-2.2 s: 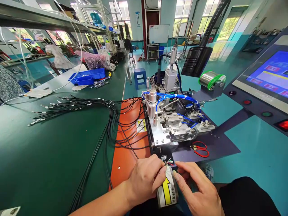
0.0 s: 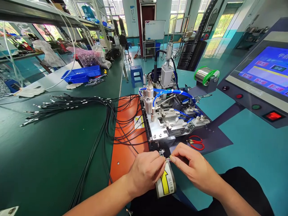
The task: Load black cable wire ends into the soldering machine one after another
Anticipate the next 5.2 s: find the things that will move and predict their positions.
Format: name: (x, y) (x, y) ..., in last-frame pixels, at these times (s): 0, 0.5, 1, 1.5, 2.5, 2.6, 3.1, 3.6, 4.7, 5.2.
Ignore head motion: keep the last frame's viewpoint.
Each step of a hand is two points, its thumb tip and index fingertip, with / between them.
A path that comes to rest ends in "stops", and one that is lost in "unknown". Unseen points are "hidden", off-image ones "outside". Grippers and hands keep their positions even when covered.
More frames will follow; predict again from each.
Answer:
black cable with stripped wires: (131, 145) (132, 144) (132, 144) (132, 146) (127, 146) stops
left hand: (164, 164)/(164, 166) (165, 164)/(166, 165) (165, 165)/(166, 165) (163, 163)/(165, 162) (154, 156)/(161, 154) (154, 156)/(161, 154) (153, 156)/(161, 154) (153, 154)/(160, 154) (156, 157)/(157, 160) (156, 158)/(158, 157)
right hand: (173, 156)/(175, 165) (174, 151)/(172, 158) (170, 154)/(173, 164) (170, 151)/(172, 160) (166, 146)/(167, 154) stops

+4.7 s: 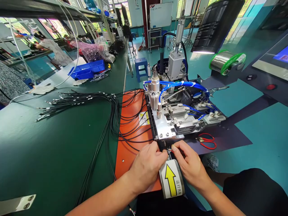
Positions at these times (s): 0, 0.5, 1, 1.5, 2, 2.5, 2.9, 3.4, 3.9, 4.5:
black cable with stripped wires: (130, 146) (131, 146) (131, 146) (130, 145) (131, 145) (131, 145) (129, 145) (127, 144) (135, 142) (135, 142)
black cable with stripped wires: (110, 162) (110, 162) (110, 162) (110, 162) (110, 162) (110, 162) (110, 162) (110, 162) (114, 189) (130, 148)
left hand: (162, 157)/(163, 159) (162, 157)/(164, 157) (162, 157)/(162, 159) (162, 158)/(164, 158) (161, 157)/(164, 158) (162, 157)/(163, 158) (156, 158)/(161, 156) (154, 161)/(158, 161) (110, 141)/(117, 133) (169, 167)/(177, 167)
right hand: (174, 147)/(173, 154) (173, 147)/(173, 153) (175, 147)/(174, 154) (173, 150)/(172, 156) (177, 152)/(172, 147) (175, 150)/(171, 150) (173, 147)/(173, 153) (179, 149)/(178, 155) outside (175, 168)/(171, 171)

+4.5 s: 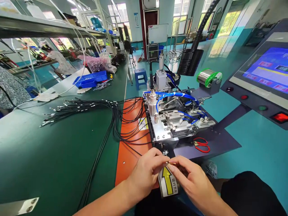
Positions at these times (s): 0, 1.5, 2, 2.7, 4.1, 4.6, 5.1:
left hand: (166, 164)/(172, 164) (164, 160)/(164, 162) (163, 159)/(163, 163) (163, 159)/(164, 163) (156, 156)/(163, 155) stops
right hand: (170, 165)/(167, 168) (176, 163)/(172, 159) (170, 164)/(167, 165) (172, 152)/(176, 164) (169, 148)/(169, 154) stops

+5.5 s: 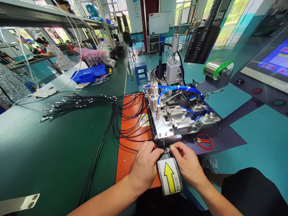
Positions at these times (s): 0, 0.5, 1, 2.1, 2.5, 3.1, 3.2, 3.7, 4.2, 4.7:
black cable with stripped wires: (129, 149) (129, 148) (129, 148) (129, 148) (128, 148) (127, 148) (126, 148) (137, 144) stops
bunch of black cables: (104, 139) (104, 139) (104, 139) (104, 139) (104, 139) (104, 139) (104, 139) (104, 139) (93, 157) (126, 152)
left hand: (158, 154)/(164, 153) (157, 155)/(166, 154) (157, 155)/(166, 154) (158, 155)/(166, 154) (157, 156)/(164, 153) (157, 154)/(159, 155) (157, 154)/(160, 155) (104, 141)/(100, 134) (102, 155)/(101, 153) (132, 155)/(131, 154)
right hand: (172, 146)/(171, 151) (170, 150)/(170, 156) (172, 148)/(172, 155) (172, 144)/(171, 151) (171, 144)/(171, 152) (170, 144)/(172, 153) (172, 144)/(173, 153) (188, 163)/(187, 169) (162, 190)/(162, 197) (147, 176)/(143, 184)

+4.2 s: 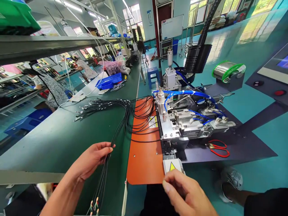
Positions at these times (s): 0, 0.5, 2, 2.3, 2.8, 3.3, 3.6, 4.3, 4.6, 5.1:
bunch of black cables: (111, 148) (136, 147) (132, 142) stops
left hand: (117, 148)/(117, 147) (141, 150)/(140, 150) (175, 162)/(177, 163) (172, 159)/(172, 161) (171, 158)/(170, 161) (171, 158)/(171, 161) (172, 160)/(174, 161) (174, 162)/(175, 163) (173, 162)/(174, 164) (172, 161)/(175, 161)
right hand: (164, 183)/(165, 190) (152, 169)/(149, 176) (179, 160)/(179, 154) (183, 161)/(184, 153) (181, 164)/(177, 156) (179, 160)/(176, 161) (184, 155)/(180, 153) (180, 156)/(181, 163) (176, 152)/(177, 159) (181, 153)/(178, 160)

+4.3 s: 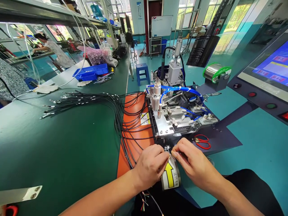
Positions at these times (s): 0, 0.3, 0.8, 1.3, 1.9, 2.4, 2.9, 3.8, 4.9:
left hand: (169, 159)/(169, 159) (168, 159)/(169, 160) (168, 157)/(170, 157) (167, 157)/(169, 157) (167, 157)/(169, 157) (167, 156)/(168, 158) (167, 156)/(168, 158) (165, 155)/(169, 152) (160, 151)/(166, 149)
right hand: (176, 152)/(176, 159) (171, 148)/(172, 156) (176, 149)/(173, 156) (174, 150)/(173, 158) (175, 148)/(175, 158) (176, 149)/(175, 158) (174, 148)/(175, 158) (173, 146)/(173, 154) (173, 144)/(172, 149)

